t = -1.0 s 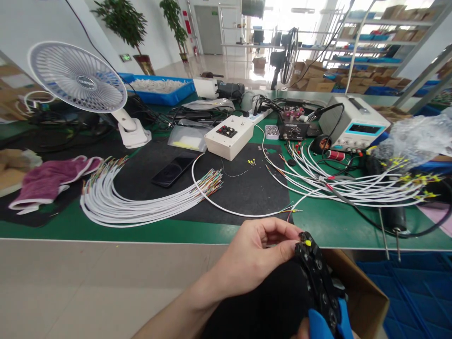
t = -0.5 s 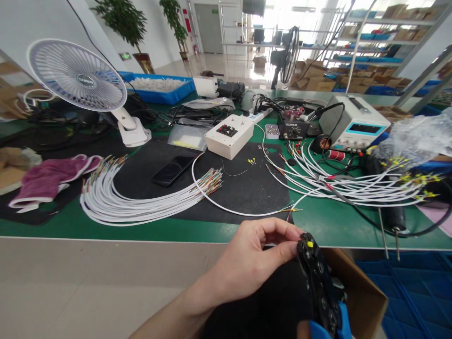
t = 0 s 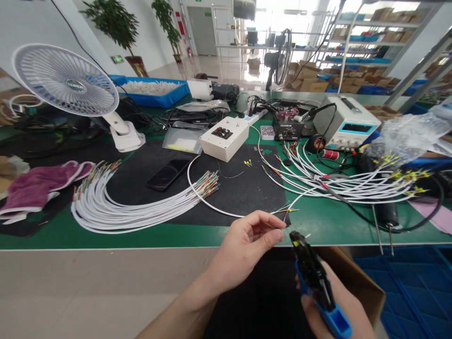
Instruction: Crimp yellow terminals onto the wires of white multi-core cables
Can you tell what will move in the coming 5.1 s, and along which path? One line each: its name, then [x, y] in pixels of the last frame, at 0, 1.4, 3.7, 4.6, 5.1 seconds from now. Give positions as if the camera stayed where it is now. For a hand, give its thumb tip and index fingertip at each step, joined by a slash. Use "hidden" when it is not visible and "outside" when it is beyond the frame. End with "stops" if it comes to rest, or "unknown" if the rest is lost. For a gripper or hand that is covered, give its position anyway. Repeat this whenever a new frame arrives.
blue-handled crimping tool: [316, 281] [341, 223] [320, 212] [321, 216] [316, 217]
white multi-core cable: [223, 212] [226, 222] [240, 202] [236, 206] [236, 207]
yellow crimp terminal: [296, 243] [341, 179] hidden [313, 183] [306, 184]
left hand: [286, 233]/[286, 228] [291, 219]/[288, 219] [303, 184]/[297, 180] [308, 187]/[309, 187] [307, 188]/[308, 190]
right hand: [301, 304]/[295, 280] [310, 234]/[312, 240] [317, 233]/[317, 208] [307, 228]/[303, 224] [304, 230]/[300, 220]

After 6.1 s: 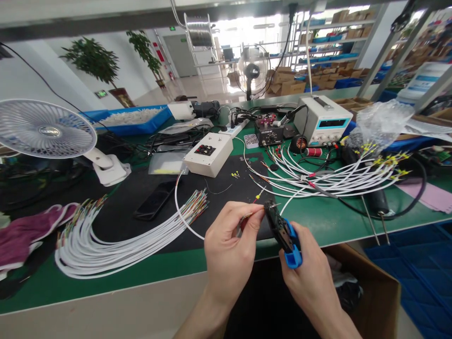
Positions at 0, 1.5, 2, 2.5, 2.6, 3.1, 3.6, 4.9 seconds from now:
blue-handled crimping tool: [284, 237] [276, 228] [280, 223] [288, 211] [298, 220] [318, 241] [360, 236] [355, 251]
white multi-core cable: [203, 239] hidden hidden [221, 235] [223, 234] [213, 244] [210, 248] [216, 242]
yellow crimp terminal: hidden hidden hidden [275, 188] [286, 195] [301, 203] [288, 207] [287, 202]
right hand: [288, 253]/[284, 225] [287, 259]/[285, 227] [288, 250]/[287, 225] [287, 222]/[290, 226] [289, 226]/[291, 229] [302, 254]/[298, 223] [329, 247]/[320, 226] [332, 259]/[321, 249]

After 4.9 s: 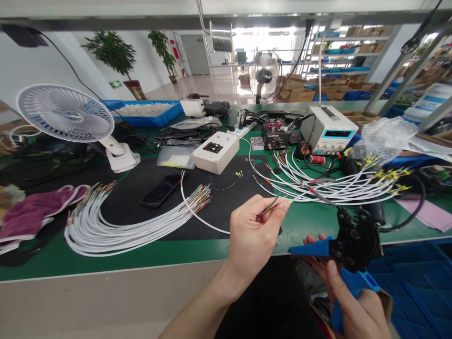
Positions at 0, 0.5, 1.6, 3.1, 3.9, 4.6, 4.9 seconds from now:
blue-handled crimping tool: [347, 252] hidden [391, 265] [295, 216] stops
white multi-core cable: [220, 231] [221, 231] [223, 235] [212, 245] [211, 245] [214, 248] [215, 249]
red-handled wire cutters: [315, 193] [315, 193] [315, 193] [340, 171] [308, 234] [305, 242] [303, 240]
yellow crimp terminal: [289, 202] [294, 221] hidden hidden hidden hidden hidden
left hand: [288, 204]/[290, 206] [286, 224]/[290, 226] [304, 257]/[311, 249] [265, 225]/[266, 225] [265, 226]/[267, 228] [269, 229]/[271, 228] [268, 230]/[271, 229]

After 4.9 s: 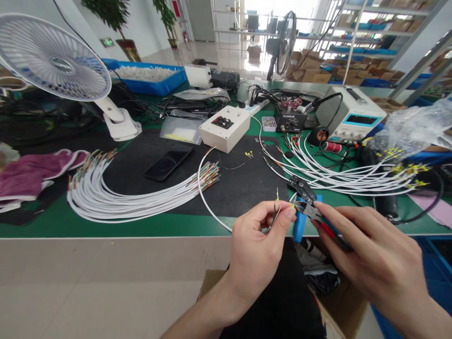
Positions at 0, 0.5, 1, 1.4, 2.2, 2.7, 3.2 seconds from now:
blue-handled crimping tool: [307, 201] [307, 201] [307, 201] [307, 201] [307, 201] [307, 201] [322, 208]
white multi-core cable: [224, 225] [225, 228] [224, 229] [221, 231] [229, 223] [235, 211] [235, 219]
red-handled wire cutters: [323, 224] [323, 223] [322, 223] [335, 203] [336, 181] [333, 186] [333, 186]
left hand: [292, 210]/[293, 210] [292, 205]/[294, 209] [294, 204]/[295, 208] [289, 204]/[291, 205] [295, 204]/[297, 203] [295, 184]/[293, 178] [254, 154]/[250, 152]
right hand: [322, 227]/[316, 204] [321, 228]/[316, 205] [320, 226]/[314, 206] [324, 207]/[327, 190] [328, 186]/[336, 173] [301, 225]/[324, 200] [326, 229]/[339, 216]

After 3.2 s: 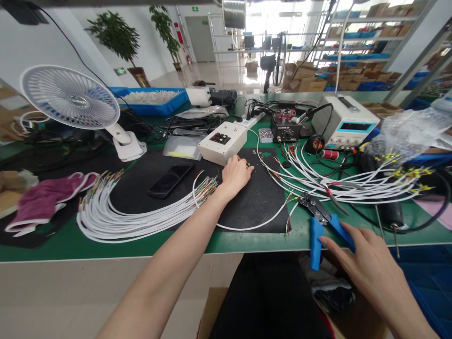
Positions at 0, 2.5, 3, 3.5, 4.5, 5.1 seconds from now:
blue-handled crimping tool: [321, 219] hidden hidden hidden [378, 259] [370, 238]
white multi-core cable: [237, 230] [237, 230] [237, 230] [237, 230] [231, 236] [229, 246]
yellow crimp terminal: [249, 166] [302, 244] [303, 244] [330, 230] [374, 208] [367, 182]
left hand: [251, 167]/[247, 165] [300, 246]/[298, 244] [301, 250]/[299, 245] [287, 242]/[285, 236] [298, 217]/[295, 214] [305, 244]/[298, 240]

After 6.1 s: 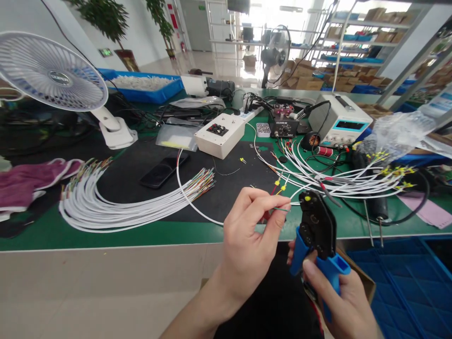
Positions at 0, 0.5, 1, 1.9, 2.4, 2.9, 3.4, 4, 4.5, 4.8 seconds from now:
blue-handled crimping tool: [318, 240] [316, 245] [304, 241] [288, 231] [284, 232] [285, 231] [289, 230] [284, 230] stops
white multi-core cable: [213, 221] [214, 224] [212, 225] [211, 221] [210, 222] [211, 222] [212, 221] [206, 228] stops
yellow crimp terminal: [307, 199] [299, 203] [285, 204] [268, 204] hidden hidden hidden hidden hidden hidden
left hand: [282, 211]/[290, 203] [281, 212]/[288, 205] [278, 209]/[283, 207] [266, 205]/[270, 207] [263, 209]/[266, 209] [265, 206]/[269, 208] [269, 204]/[273, 206] [263, 205]/[268, 208] stops
right hand: [303, 262]/[299, 263] [298, 265]/[296, 264] [294, 254]/[311, 249] [291, 247]/[291, 213] [290, 248]/[289, 214] [292, 248]/[288, 215] [290, 237]/[288, 216] stops

